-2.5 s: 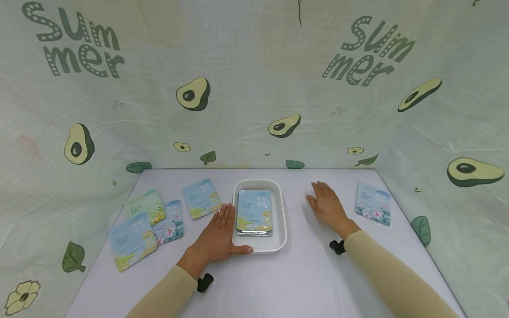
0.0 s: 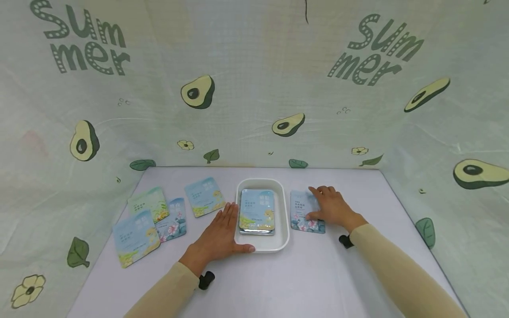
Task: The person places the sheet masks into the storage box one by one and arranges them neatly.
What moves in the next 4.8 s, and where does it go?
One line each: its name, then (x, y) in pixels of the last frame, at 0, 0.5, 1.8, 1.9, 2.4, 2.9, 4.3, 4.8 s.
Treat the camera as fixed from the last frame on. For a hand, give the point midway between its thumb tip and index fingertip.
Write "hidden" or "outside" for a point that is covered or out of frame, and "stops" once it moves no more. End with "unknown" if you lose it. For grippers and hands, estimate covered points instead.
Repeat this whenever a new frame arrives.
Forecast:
blue sheet mask packet with pink lotus: (308, 212) (308, 212) (307, 211) (307, 208) (304, 204) (307, 196) (259, 203) (256, 206)
right hand: (310, 204) (311, 208) (315, 205) (314, 202) (314, 200) (319, 192) (268, 197) (264, 199)

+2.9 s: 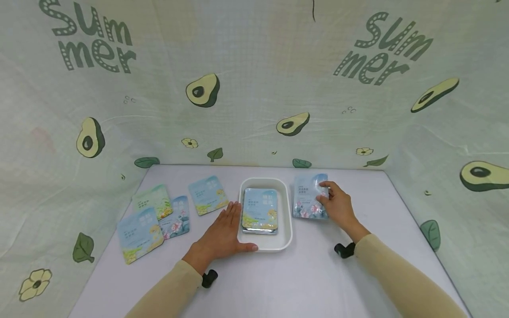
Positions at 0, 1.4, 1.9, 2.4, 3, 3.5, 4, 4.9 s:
blue sheet mask packet with pink lotus: (311, 196) (263, 202) (260, 205) (259, 206) stops
right hand: (323, 192) (271, 197) (268, 198) (267, 200) (272, 197) (284, 200) (287, 224) (282, 233)

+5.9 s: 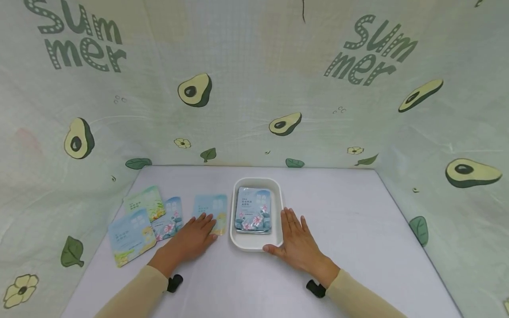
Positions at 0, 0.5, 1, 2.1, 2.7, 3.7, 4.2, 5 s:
blue sheet mask packet with yellow flowers: (209, 215) (209, 216) (209, 216) (211, 207) (213, 201) (206, 200) (229, 196) (255, 202)
left hand: (214, 231) (209, 211) (208, 214) (204, 198) (204, 197) (194, 192) (218, 187) (248, 193)

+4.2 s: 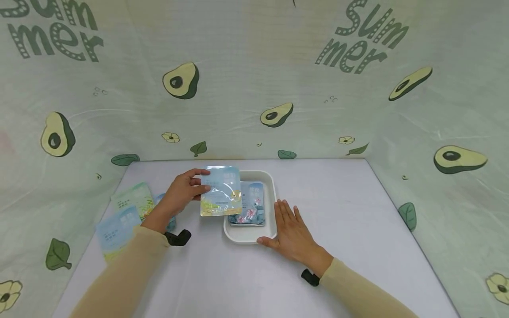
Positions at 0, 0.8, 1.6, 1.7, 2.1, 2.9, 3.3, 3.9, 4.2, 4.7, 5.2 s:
blue sheet mask packet with yellow flowers: (220, 191) (248, 197) (248, 198) stops
blue sheet mask packet with yellow flowers: (121, 235) (121, 235) (121, 235) (121, 235) (121, 235) (122, 235) (142, 220) (188, 211) (196, 211) stops
left hand: (209, 182) (240, 188) (234, 185) (233, 183) (219, 183) (127, 233) (150, 222) (196, 216) (202, 212) (196, 206) (195, 206)

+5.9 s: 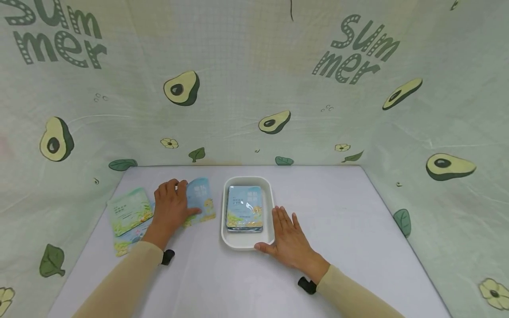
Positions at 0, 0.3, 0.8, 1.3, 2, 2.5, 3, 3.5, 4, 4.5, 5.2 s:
blue sheet mask packet with yellow flowers: (197, 203) (197, 203) (196, 202) (192, 202) (190, 195) (211, 188) (238, 197) (245, 201) (246, 203) stops
left hand: (190, 201) (189, 200) (183, 193) (179, 196) (177, 188) (198, 181) (229, 188) (239, 192) (239, 194) (225, 188) (152, 203)

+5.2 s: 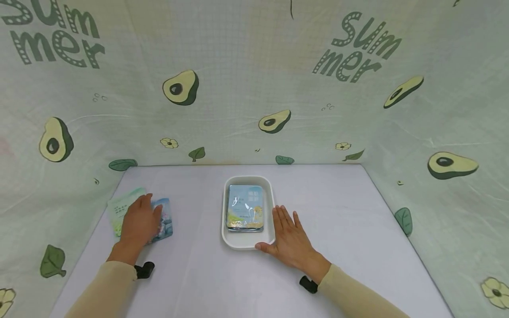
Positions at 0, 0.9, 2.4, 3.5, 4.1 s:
green sheet mask packet: (129, 211) (151, 208) (195, 220) (195, 210) (196, 210)
left hand: (152, 203) (153, 210) (193, 214) (182, 206) (183, 205)

